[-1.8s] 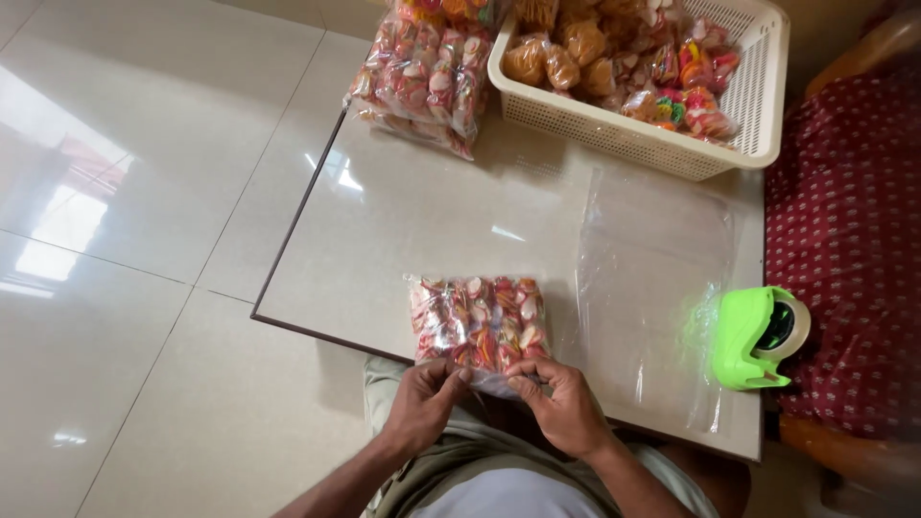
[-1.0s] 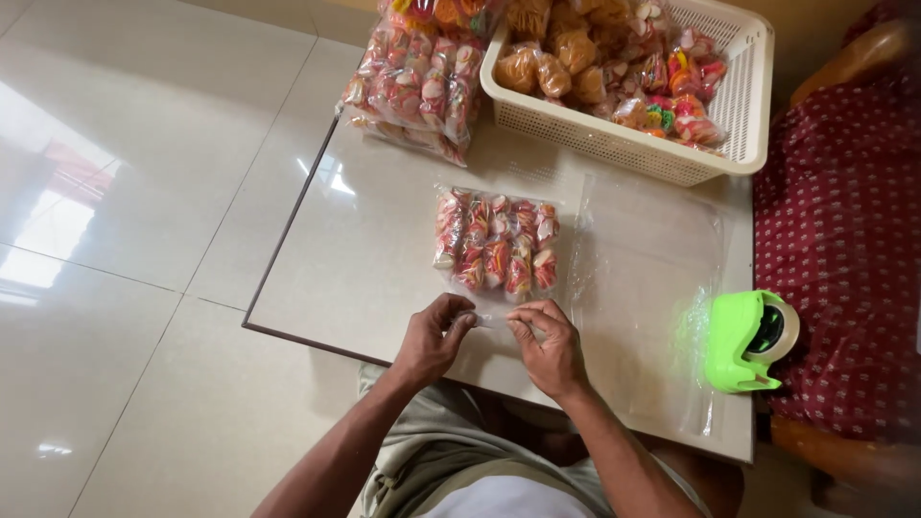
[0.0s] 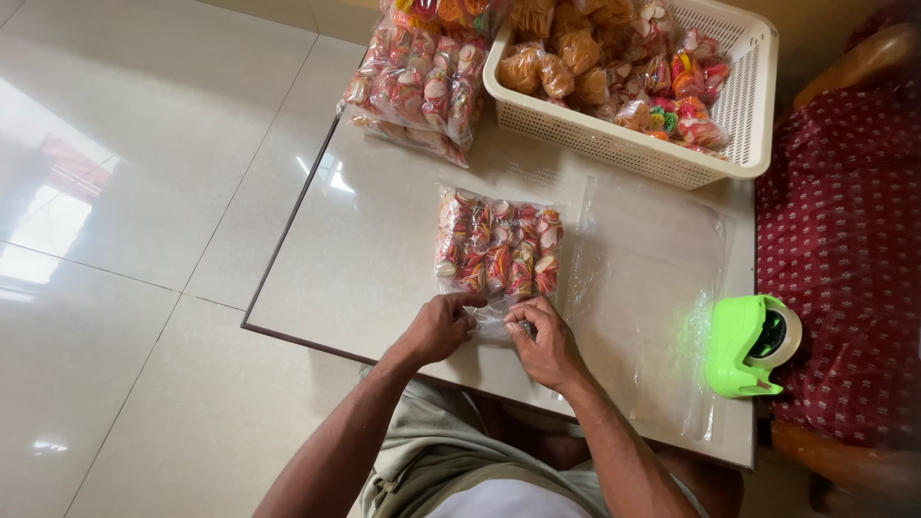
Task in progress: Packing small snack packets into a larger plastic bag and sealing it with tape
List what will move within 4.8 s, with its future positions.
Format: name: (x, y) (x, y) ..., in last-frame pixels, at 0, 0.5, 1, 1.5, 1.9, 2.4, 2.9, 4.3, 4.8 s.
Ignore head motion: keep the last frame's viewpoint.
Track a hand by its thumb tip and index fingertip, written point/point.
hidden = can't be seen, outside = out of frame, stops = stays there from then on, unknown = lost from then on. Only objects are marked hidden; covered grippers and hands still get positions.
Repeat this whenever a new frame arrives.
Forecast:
left hand: (473, 321)/(486, 306) (473, 321)/(486, 307) (473, 322)/(485, 308) (474, 322)/(485, 310) (476, 330)/(478, 326) stops
right hand: (511, 323)/(508, 323) (510, 323)/(508, 322) (512, 323)/(510, 323) (513, 322)/(508, 319) (529, 297)/(529, 284) (456, 245)/(471, 199) stops

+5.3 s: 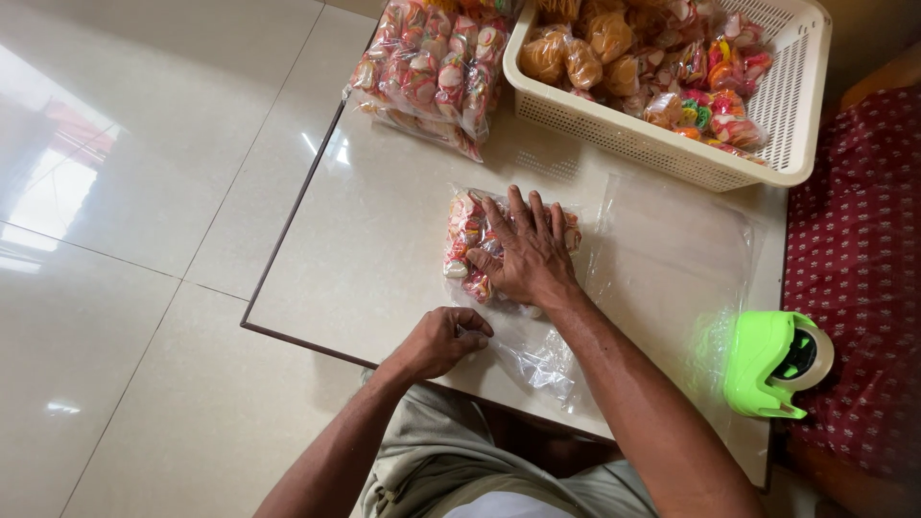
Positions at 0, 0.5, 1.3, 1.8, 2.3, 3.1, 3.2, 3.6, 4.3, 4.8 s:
left hand: (483, 345)/(489, 340) (481, 337)/(484, 340) (483, 328)/(481, 337) (469, 330)/(465, 342) (472, 333)/(465, 346) (474, 328)/(462, 340) (475, 328)/(463, 339) (477, 334)/(461, 345) (500, 317)/(492, 312) (490, 288)/(484, 277)
right hand: (467, 254)/(485, 198) (549, 278)/(530, 263) (561, 349)/(563, 369) (559, 338)/(582, 367) (568, 343)/(591, 343) (511, 351)/(515, 333) (522, 349)/(525, 334) (531, 339)/(519, 335) (520, 332)/(526, 305) (537, 293)/(544, 297)

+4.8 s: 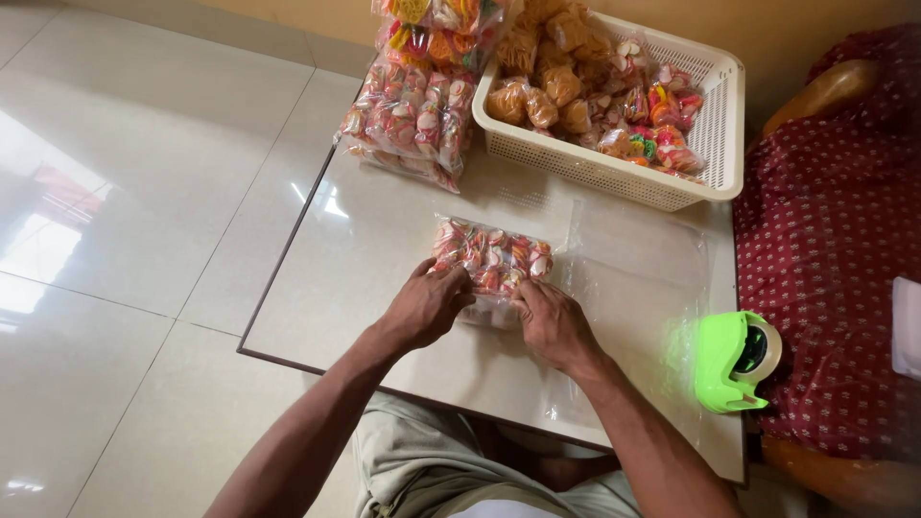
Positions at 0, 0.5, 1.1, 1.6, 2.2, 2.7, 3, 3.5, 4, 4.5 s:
clear plastic bag of red and white snack packets: (491, 272) (500, 270) (503, 275) (512, 276) (519, 274) (510, 284) (505, 286) stops
left hand: (471, 301)/(464, 292) (484, 294)/(472, 290) (474, 337)/(473, 306) (486, 304)/(485, 293) (525, 302)/(520, 300) (517, 309)/(510, 312) (514, 311)/(506, 315) (518, 311)/(511, 312) (540, 317)/(535, 305) (541, 311)/(532, 310)
right hand: (513, 302)/(520, 306) (514, 290)/(516, 295) (514, 278)/(522, 296) (515, 270)/(524, 294) (524, 267)/(538, 296) (553, 324)/(579, 294) (543, 336)/(544, 316) (550, 305)/(541, 310) (546, 302)/(541, 304) (565, 302)/(560, 316)

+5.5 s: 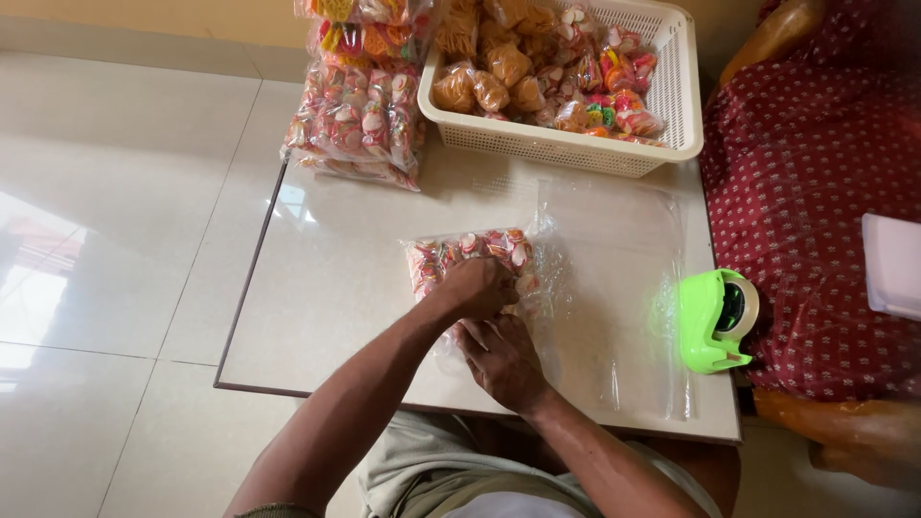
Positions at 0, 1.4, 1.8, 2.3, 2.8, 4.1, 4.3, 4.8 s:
right hand: (461, 338)/(454, 328) (461, 354)/(456, 331) (460, 353)/(454, 330) (468, 361)/(464, 345) (760, 342)/(754, 329) (739, 366)/(744, 366) (728, 369)/(734, 371) (722, 361)/(723, 371)

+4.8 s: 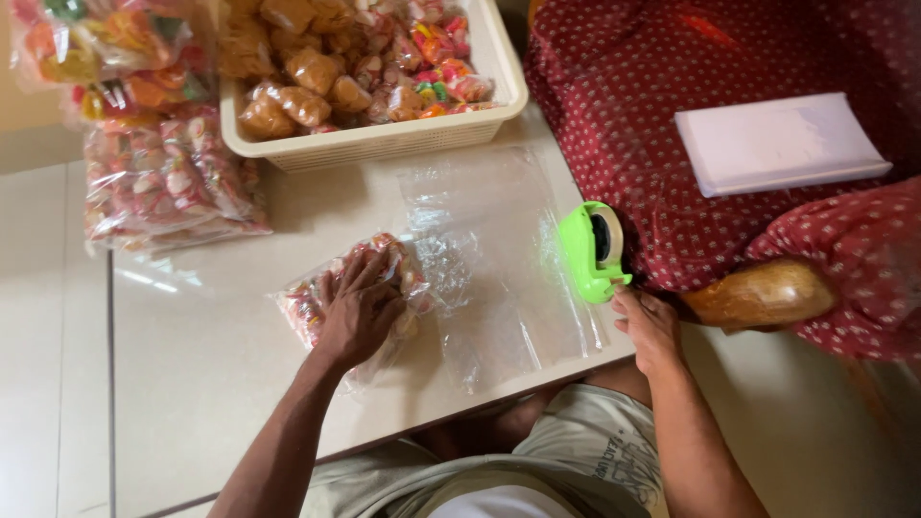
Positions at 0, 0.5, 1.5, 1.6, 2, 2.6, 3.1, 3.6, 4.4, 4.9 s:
right hand: (614, 286)/(620, 294) (611, 291)/(616, 299) (430, 300)/(410, 296) (430, 299)/(410, 294) (421, 290)/(414, 283) (416, 287)/(413, 257) (414, 289)/(407, 288) (420, 291)/(390, 273) (643, 266)/(636, 265) (614, 267)/(618, 270)

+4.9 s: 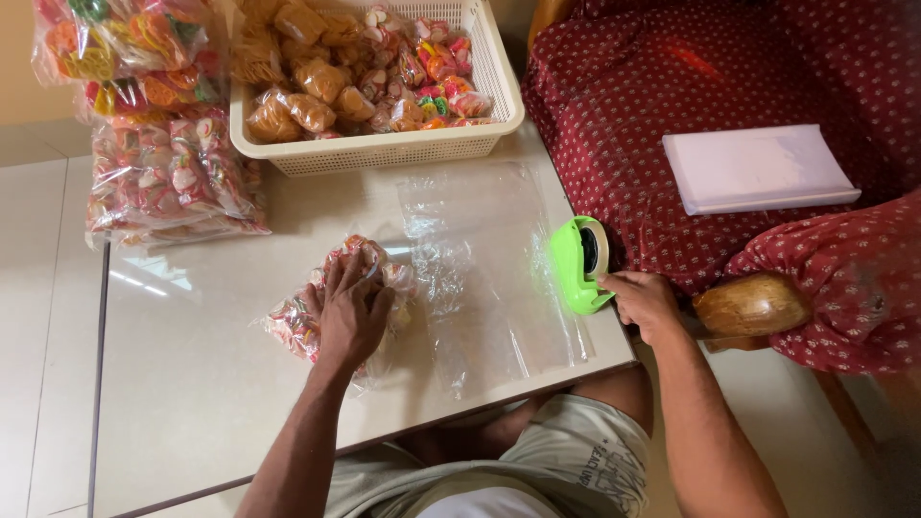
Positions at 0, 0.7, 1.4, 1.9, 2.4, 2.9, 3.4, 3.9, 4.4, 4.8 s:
clear plastic bag of red and white snack packets: (341, 307) (341, 307) (342, 307) (334, 310) (335, 311) (344, 308) (342, 335) (349, 339) (345, 346) (341, 348)
left hand: (394, 293)/(389, 295) (392, 292)/(389, 295) (392, 294)/(387, 295) (382, 290)/(377, 279) (373, 276)/(361, 267) (320, 325)/(270, 296) (359, 386)/(337, 385) (386, 310)/(385, 298) (373, 299)/(371, 287) (359, 286)/(364, 277)
right hand: (599, 278)/(603, 282) (614, 312)/(617, 321) (597, 296)/(599, 314) (608, 310)/(609, 325) (376, 367)/(417, 315) (396, 327)/(401, 303) (401, 290)/(385, 278) (401, 307)/(395, 295) (375, 314)/(399, 294) (390, 279)/(415, 257)

